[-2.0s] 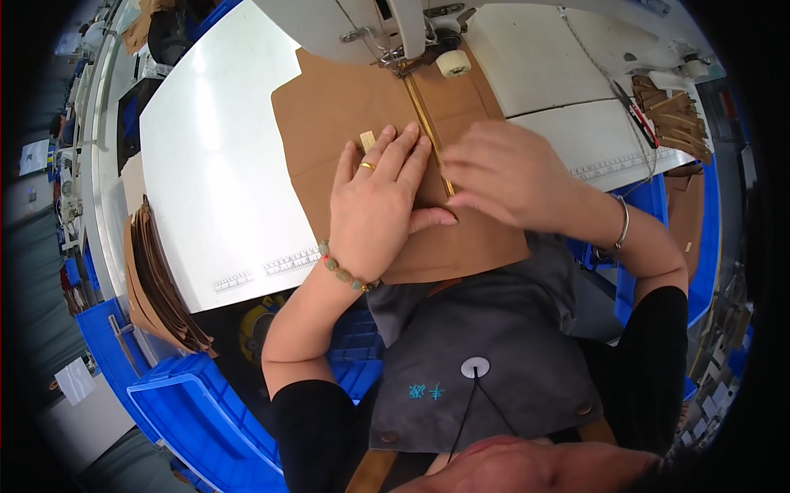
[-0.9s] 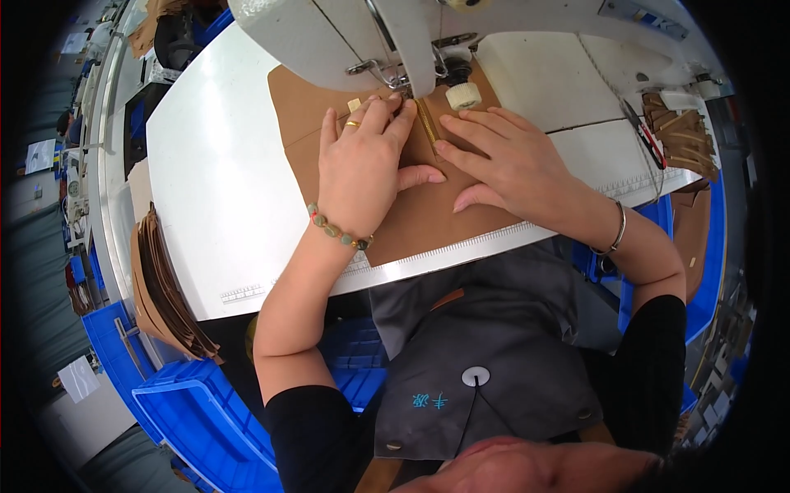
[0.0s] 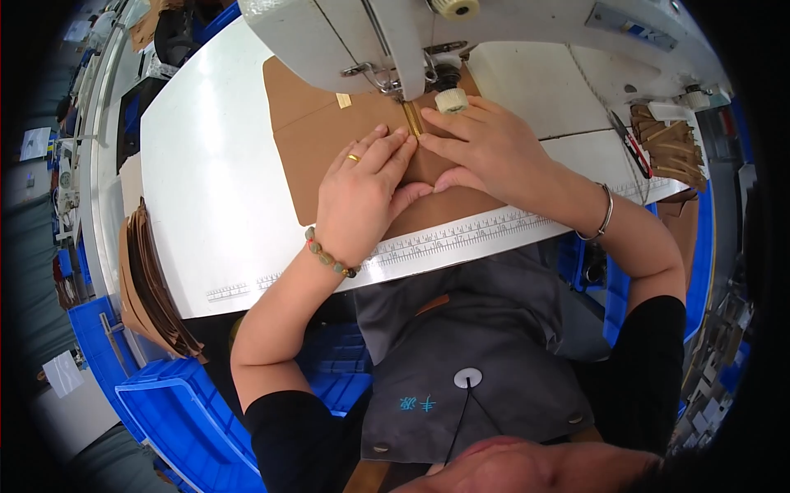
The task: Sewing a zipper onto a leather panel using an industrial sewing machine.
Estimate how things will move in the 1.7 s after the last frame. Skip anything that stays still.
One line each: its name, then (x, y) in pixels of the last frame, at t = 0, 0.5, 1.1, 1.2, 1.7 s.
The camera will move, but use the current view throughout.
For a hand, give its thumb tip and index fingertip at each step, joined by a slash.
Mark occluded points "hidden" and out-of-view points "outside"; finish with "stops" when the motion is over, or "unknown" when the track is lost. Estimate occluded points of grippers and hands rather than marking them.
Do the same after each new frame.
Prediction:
brown leather panel with zipper: (380, 121) (377, 99) (374, 98) (374, 96) (377, 103)
left hand: (422, 188)/(410, 139) (417, 161)/(399, 119) (418, 160)/(403, 116) (417, 158)/(402, 114) (421, 166)/(406, 120)
right hand: (442, 186)/(428, 138) (436, 162)/(428, 121) (437, 157)/(428, 115) (434, 147)/(426, 111) (433, 154)/(424, 119)

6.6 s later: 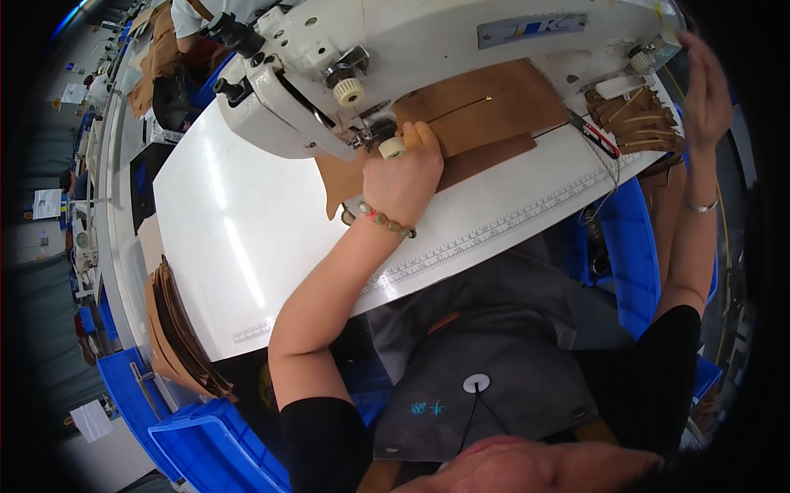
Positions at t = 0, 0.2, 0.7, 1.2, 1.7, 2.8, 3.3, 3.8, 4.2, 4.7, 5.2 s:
brown leather panel with zipper: (442, 123) (475, 125) (463, 141) (424, 146) (417, 145) (418, 140) (399, 151) (420, 139) (419, 132) (418, 134) (416, 125)
left hand: (410, 149)/(413, 128) (427, 156)/(432, 132) (399, 197)/(408, 161) (367, 200)/(373, 175) (371, 196)/(369, 183) (363, 124)/(358, 111) (280, 135)/(267, 125) (399, 205)/(381, 164) (399, 190)/(380, 151) (401, 186)/(382, 151) (407, 172)/(390, 142)
right hand: (663, 75)/(653, 55) (480, 223)/(473, 214) (544, 126)/(546, 115) (434, 185)/(434, 161) (420, 186)/(401, 167) (414, 185)/(409, 164) (411, 218)/(402, 170) (429, 186)/(404, 155) (431, 170)/(404, 142) (443, 159)/(417, 136) unknown

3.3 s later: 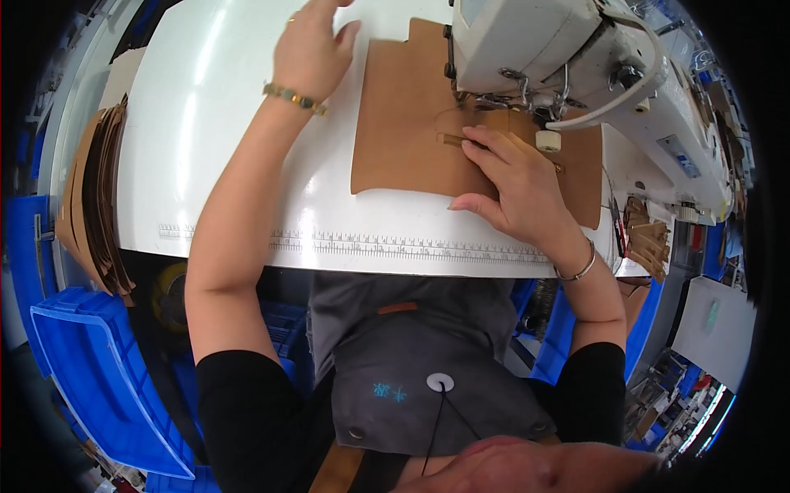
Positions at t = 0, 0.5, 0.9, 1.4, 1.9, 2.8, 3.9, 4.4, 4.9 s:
brown leather panel with zipper: (484, 129) (500, 133) (504, 126) (503, 127) (508, 119) (501, 125) (493, 118) (515, 135) (512, 133)
sewing machine handwheel: hidden hidden hidden hidden (727, 196) (733, 203) hidden (717, 218) (717, 218)
left hand: (366, 30)/(360, 11) (440, 175)/(450, 127) (449, 162)/(456, 115) (453, 160)/(459, 116) (467, 151)/(469, 114) (472, 156)/(469, 118) (437, 161)/(442, 127) stops
right hand: (453, 197)/(471, 147) (474, 176)/(474, 134) (485, 164)/(480, 123) (505, 163)/(499, 128) (726, 186)/(721, 178) (734, 212)/(726, 200) unknown

